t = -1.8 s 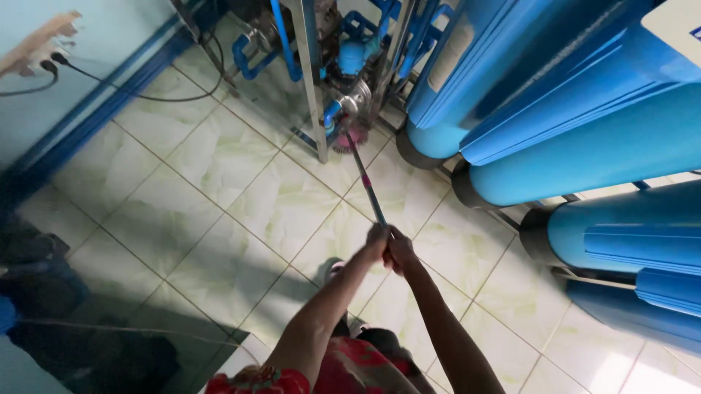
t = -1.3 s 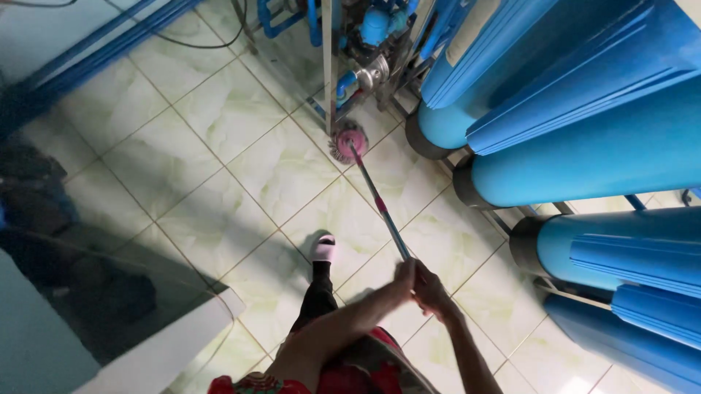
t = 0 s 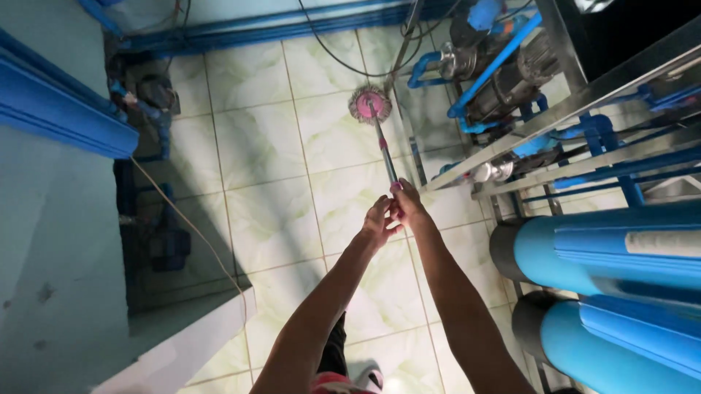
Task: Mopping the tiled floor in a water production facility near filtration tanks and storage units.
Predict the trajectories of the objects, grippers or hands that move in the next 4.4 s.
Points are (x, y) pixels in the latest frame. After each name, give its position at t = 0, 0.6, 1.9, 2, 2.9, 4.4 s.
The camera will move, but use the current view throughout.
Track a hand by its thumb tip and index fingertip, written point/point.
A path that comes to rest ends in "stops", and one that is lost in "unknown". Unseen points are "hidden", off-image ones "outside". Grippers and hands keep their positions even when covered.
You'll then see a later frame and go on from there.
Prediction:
pink spin mop: (383, 143) (391, 302) (305, 184) (317, 208) (409, 326) outside
left hand: (389, 199)/(389, 194) (437, 350)/(450, 358) (336, 230)/(335, 226) (351, 258)/(346, 251) (415, 386)/(413, 369) outside
right hand: (391, 188)/(392, 188) (450, 382)/(442, 365) (336, 234)/(329, 238) (343, 265)/(339, 269) outside outside

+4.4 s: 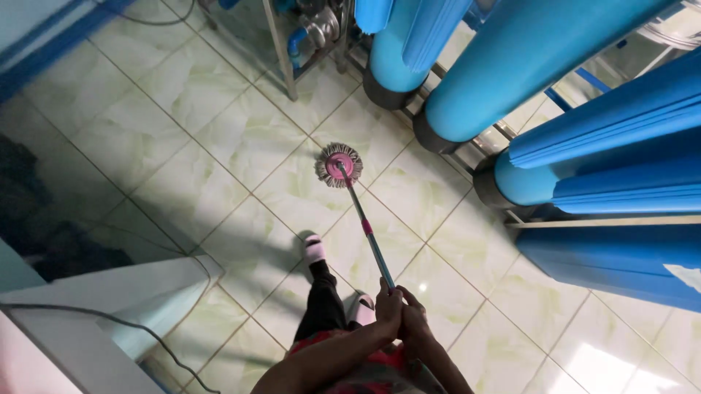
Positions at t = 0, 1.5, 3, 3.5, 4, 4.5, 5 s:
pink spin mop: (366, 227) (385, 176) (439, 213) (370, 195) (265, 210) (240, 259) (144, 234)
left hand: (398, 291)/(382, 277) (377, 238)/(369, 224) (398, 258)/(398, 253) (332, 215)/(337, 219) (303, 250)/(301, 243) (299, 258)/(297, 256) (202, 222)/(205, 224)
right hand: (397, 299)/(396, 286) (375, 241)/(379, 234) (393, 243)/(392, 244) (318, 227)/(315, 234) (289, 256)/(291, 272) (298, 262)/(295, 267) (210, 232)/(206, 232)

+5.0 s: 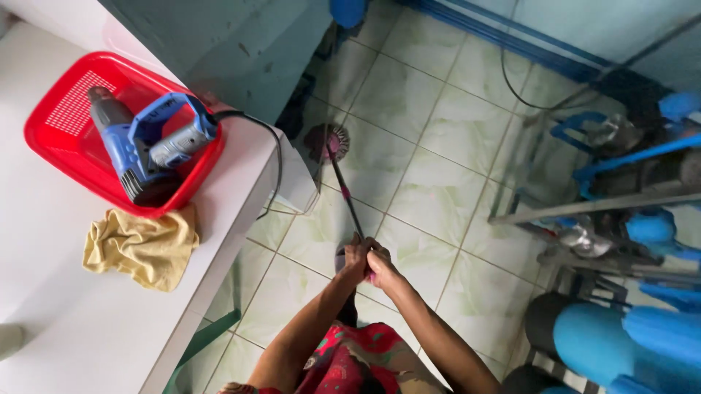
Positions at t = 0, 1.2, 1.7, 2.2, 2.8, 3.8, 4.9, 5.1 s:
pink spin mop: (345, 192) (376, 174) (405, 159) (390, 144) (398, 127) (465, 134) (324, 141) (320, 143)
left hand: (373, 239)/(371, 238) (428, 200)/(433, 198) (475, 162)/(472, 166) (441, 155)/(445, 156) (460, 130)/(471, 128) (559, 130)/(554, 134) (366, 156)/(368, 156) (360, 158)/(359, 157)
right hand: (364, 245)/(363, 239) (442, 198)/(430, 191) (485, 159)/(470, 157) (469, 148)/(450, 144) (474, 134)/(458, 131) unknown

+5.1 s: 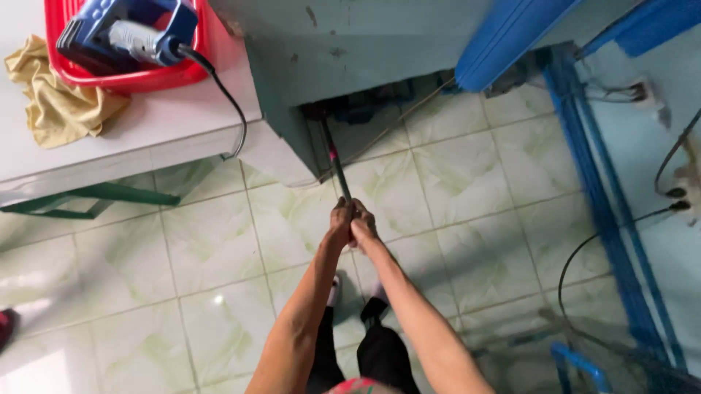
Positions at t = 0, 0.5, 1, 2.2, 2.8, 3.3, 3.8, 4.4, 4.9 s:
pink spin mop: (333, 154) (336, 159) (333, 167) (322, 161) (341, 194) (400, 322) outside (532, 326) (601, 269)
left hand: (353, 199)/(356, 197) (353, 211)/(352, 208) (345, 222)/(347, 221) (328, 214)/(329, 211) (366, 257)/(370, 254) outside outside (477, 323)/(471, 325) (566, 238)/(559, 234)
right hand: (353, 210)/(347, 198) (352, 220)/(348, 211) (344, 228)/(342, 219) (327, 216)/(326, 212) (367, 293)/(371, 269) outside outside (491, 349)/(484, 335) (539, 240)/(539, 240)

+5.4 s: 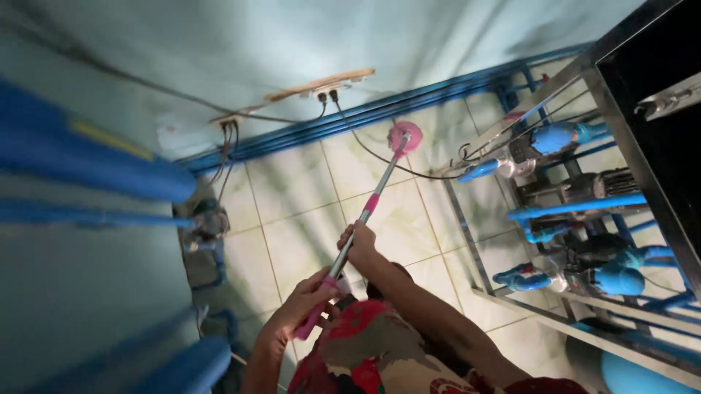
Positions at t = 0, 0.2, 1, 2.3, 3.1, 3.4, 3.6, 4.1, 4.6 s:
pink spin mop: (372, 201) (370, 170) (369, 92) (419, 95) (445, 68) (413, 80) (439, 87) (442, 70) (451, 65)
left hand: (333, 287)/(339, 271) (325, 230)/(330, 228) (320, 111)/(322, 111) (364, 92)/(367, 97) (389, 74)/(395, 77) (357, 74)/(359, 81) (383, 93)/(387, 95) (394, 69)/(399, 74) (409, 75)/(410, 77)
right hand: (354, 220)/(353, 226) (352, 191)/(349, 196) (325, 125)/(322, 125) (362, 115)/(357, 115) (406, 80)/(400, 78) (385, 91)/(379, 91) (415, 102)/(409, 102) (392, 93)/(386, 96) (409, 96)/(401, 98)

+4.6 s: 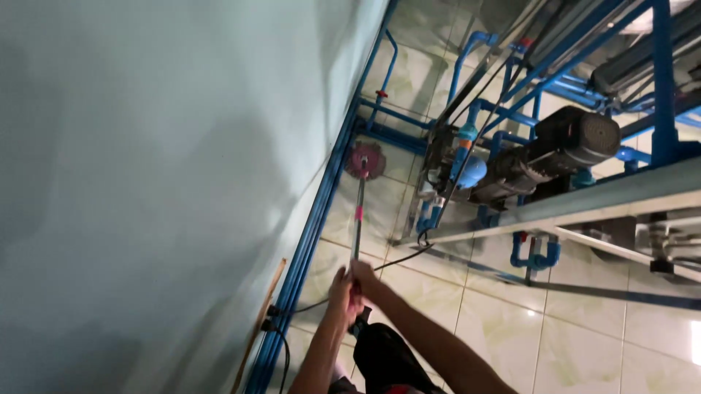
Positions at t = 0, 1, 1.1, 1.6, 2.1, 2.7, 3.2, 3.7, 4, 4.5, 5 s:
pink spin mop: (359, 213) (384, 205) (376, 202) (373, 194) (384, 227) (383, 251) (357, 286) (353, 263) (364, 232) (385, 154) (422, 60)
left hand: (351, 273)/(348, 266) (367, 253)/(367, 250) (358, 253)/(355, 246) (367, 246)/(370, 234) (357, 280)/(361, 268) (350, 301)/(356, 290) (321, 358)/(326, 343) (335, 330)/(337, 317) (370, 295)/(360, 281) (380, 247)/(369, 214) (407, 141)/(396, 116)
right hand: (352, 263)/(349, 273) (363, 247)/(363, 255) (351, 249)/(352, 255) (363, 237)/(358, 246) (352, 267)/(346, 276) (348, 289)/(343, 299) (321, 338)/(314, 352) (332, 314)/(328, 323) (350, 267)/(351, 274) (363, 212)/(363, 219) (398, 120)/(398, 126)

